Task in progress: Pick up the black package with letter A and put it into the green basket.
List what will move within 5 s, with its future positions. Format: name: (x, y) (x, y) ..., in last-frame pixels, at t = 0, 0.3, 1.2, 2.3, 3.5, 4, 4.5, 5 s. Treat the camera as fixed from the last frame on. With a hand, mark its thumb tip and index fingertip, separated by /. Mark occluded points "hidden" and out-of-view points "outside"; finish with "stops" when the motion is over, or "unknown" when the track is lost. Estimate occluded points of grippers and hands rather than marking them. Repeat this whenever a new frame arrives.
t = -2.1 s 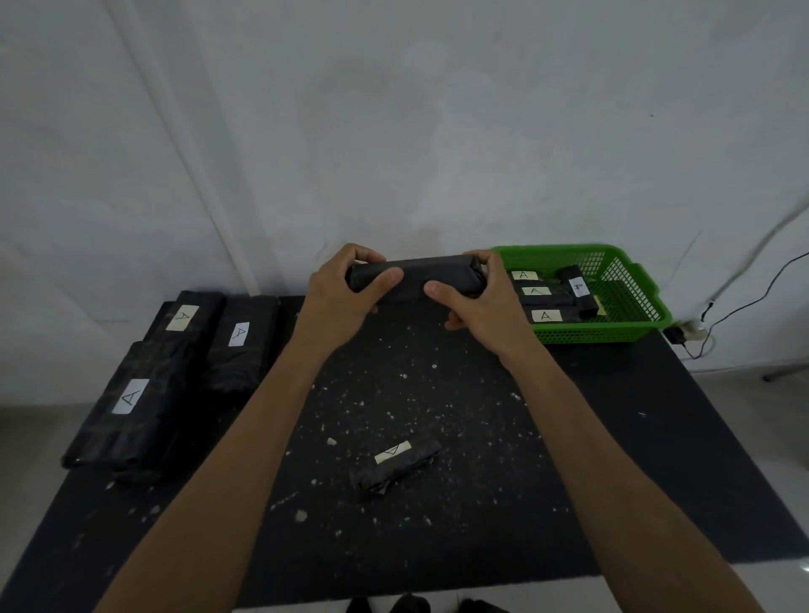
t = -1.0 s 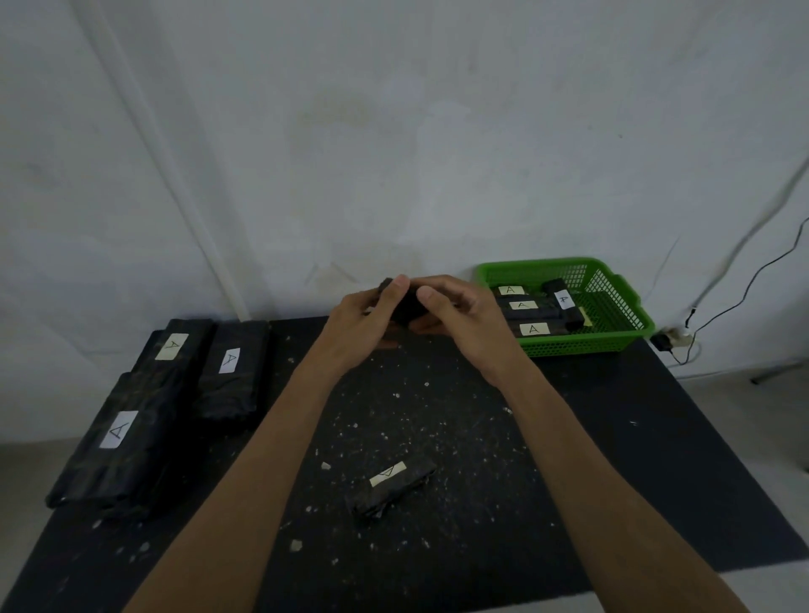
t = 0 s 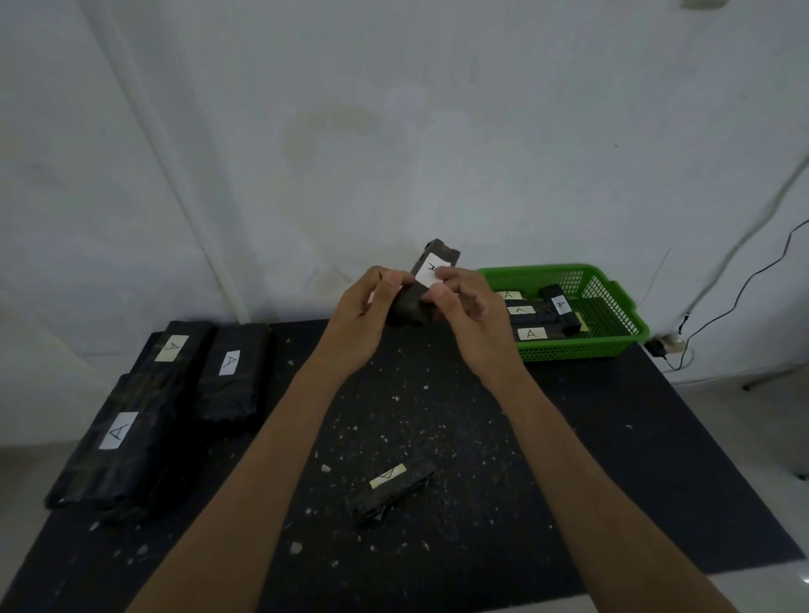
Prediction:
black package with white A label: (423, 281) (430, 279) (415, 299) (471, 314) (591, 304) (578, 302) stops
left hand: (398, 276)/(414, 282) (398, 313)/(408, 267) (410, 284)/(420, 290) (448, 300)/(440, 278) (517, 317)/(496, 287) (512, 325)/(497, 294) (511, 336)/(498, 308) (417, 409)/(423, 403)
right hand: (433, 289)/(425, 292) (449, 269)/(485, 233) (424, 288)/(412, 285) (493, 318)/(485, 301) (609, 309)/(609, 312) (591, 310)/(591, 306) (564, 312)/(568, 309) (472, 389)/(472, 387)

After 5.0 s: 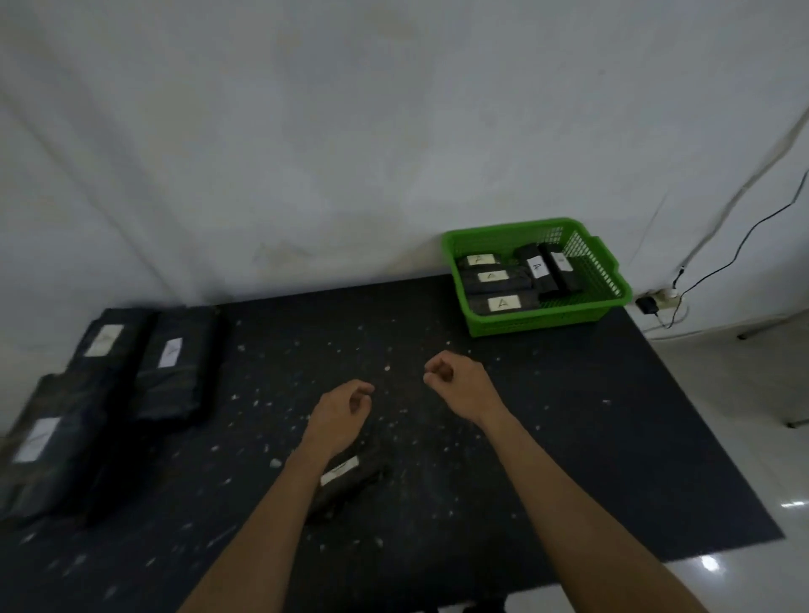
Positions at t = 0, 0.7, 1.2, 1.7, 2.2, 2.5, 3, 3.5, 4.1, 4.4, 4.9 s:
black package with cream A label: (345, 482) (347, 480) (340, 344) (345, 288) (341, 288) (339, 290) (327, 283) (327, 288) (328, 303) stops
left hand: (366, 400)/(374, 392) (340, 485)/(331, 474) (347, 353)/(309, 322) (309, 295)/(295, 261) (319, 289)/(288, 265) (316, 291)/(291, 270) (306, 296)/(278, 271) (297, 292)/(286, 268) (301, 301)/(286, 288) (307, 310)/(273, 287) (306, 314)/(274, 281)
right hand: (426, 377)/(427, 373) (366, 478)/(359, 441) (359, 364)/(362, 336) (377, 283)/(384, 246) (349, 289)/(380, 260) (349, 288)/(379, 261) (338, 289)/(368, 249) (340, 285)/(366, 262) (339, 319)/(374, 274) (341, 306)/(376, 276) (343, 300)/(379, 275)

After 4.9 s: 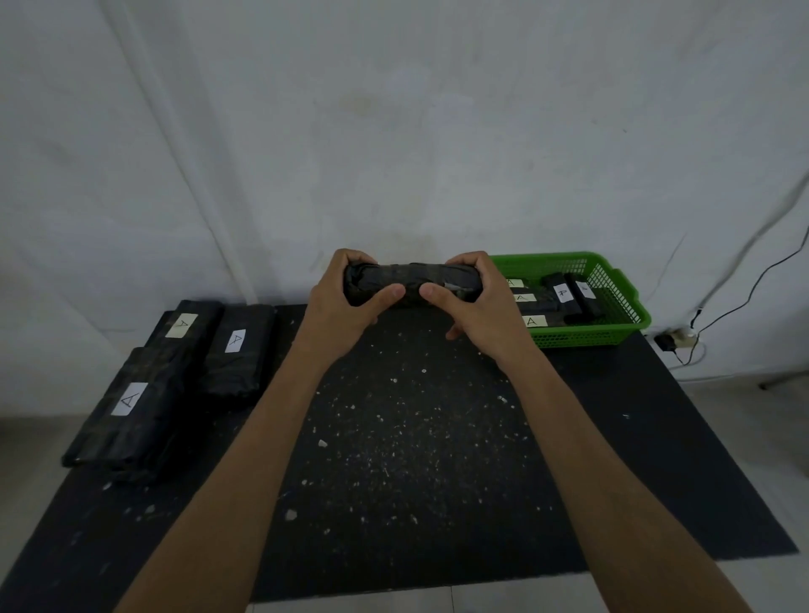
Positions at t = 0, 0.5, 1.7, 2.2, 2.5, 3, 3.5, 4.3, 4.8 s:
black package with cream A label: (412, 282) (416, 290) (430, 293) (422, 286) (439, 274) (459, 260) (458, 261) (450, 275) (447, 271)
left hand: (401, 287)/(372, 264) (404, 296)/(386, 285) (404, 284)/(407, 291) (416, 268)/(438, 281) (421, 262)/(437, 265) (446, 259)/(455, 246) (451, 260)/(451, 245) (435, 279)/(448, 257) (437, 257)/(445, 242)
right hand: (426, 281)/(451, 267) (426, 296)/(451, 265) (439, 280)/(453, 256) (436, 274)/(425, 267) (451, 268)/(443, 258) (469, 262)/(464, 245) (469, 265)/(463, 245) (456, 266)/(459, 238) (456, 267)/(457, 251)

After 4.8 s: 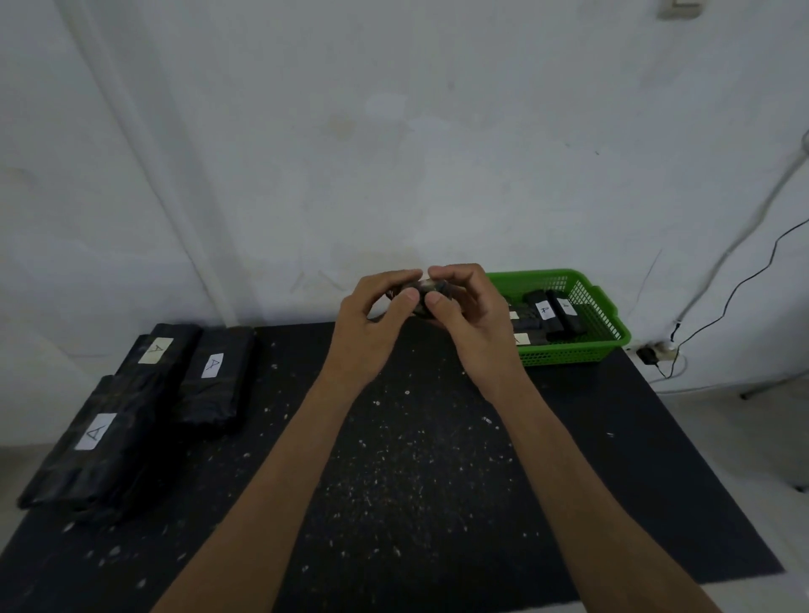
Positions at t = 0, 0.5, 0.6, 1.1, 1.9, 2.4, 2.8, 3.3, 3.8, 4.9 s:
black package with cream A label: (421, 298) (402, 276) (401, 275) (402, 278) (503, 313) (570, 315) (590, 293) (581, 297) stops
left hand: (410, 285)/(419, 269) (391, 283)/(357, 253) (391, 280)/(353, 251) (383, 275)/(371, 266) (485, 314)/(475, 311) (519, 320)/(503, 306) (504, 319)/(492, 300) (494, 331)/(486, 311) (492, 331)/(486, 316) (552, 325)/(560, 305)
right hand: (430, 295)/(431, 278) (432, 291)/(438, 261) (434, 292)/(440, 263) (426, 279)/(436, 268) (527, 304)/(537, 294) (595, 315)/(609, 310) (604, 303)/(620, 305) (586, 311)/(602, 313) (588, 311)/(596, 320) (582, 315)/(587, 318)

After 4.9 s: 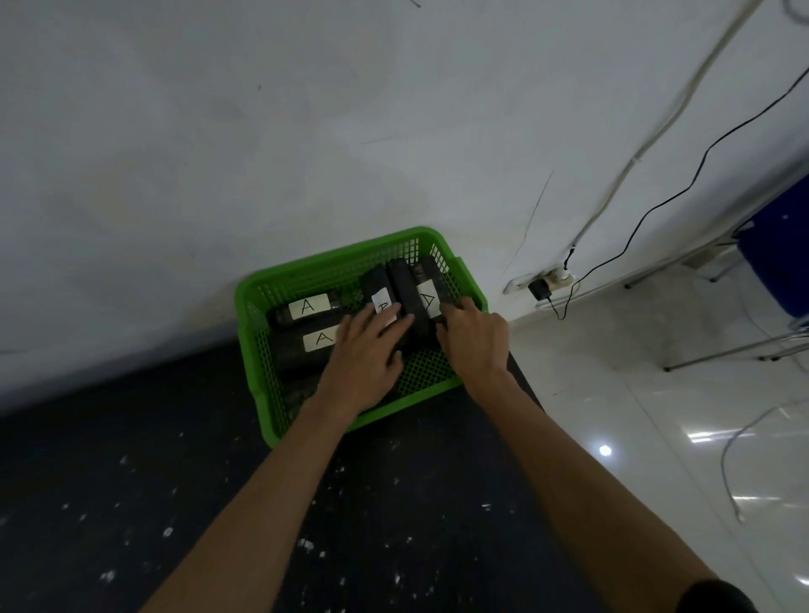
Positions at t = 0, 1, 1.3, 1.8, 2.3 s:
black package with cream A label: (432, 298) (422, 292) (420, 290) (413, 294) (422, 298)
left hand: (397, 350)/(407, 311) (388, 349)/(395, 307) (386, 347)/(397, 312) (387, 348)/(396, 310) (371, 360)/(361, 321)
right hand: (442, 318)/(451, 316) (408, 347)/(404, 325) (424, 335)/(425, 314) (426, 328)/(420, 296) (407, 338)/(422, 312)

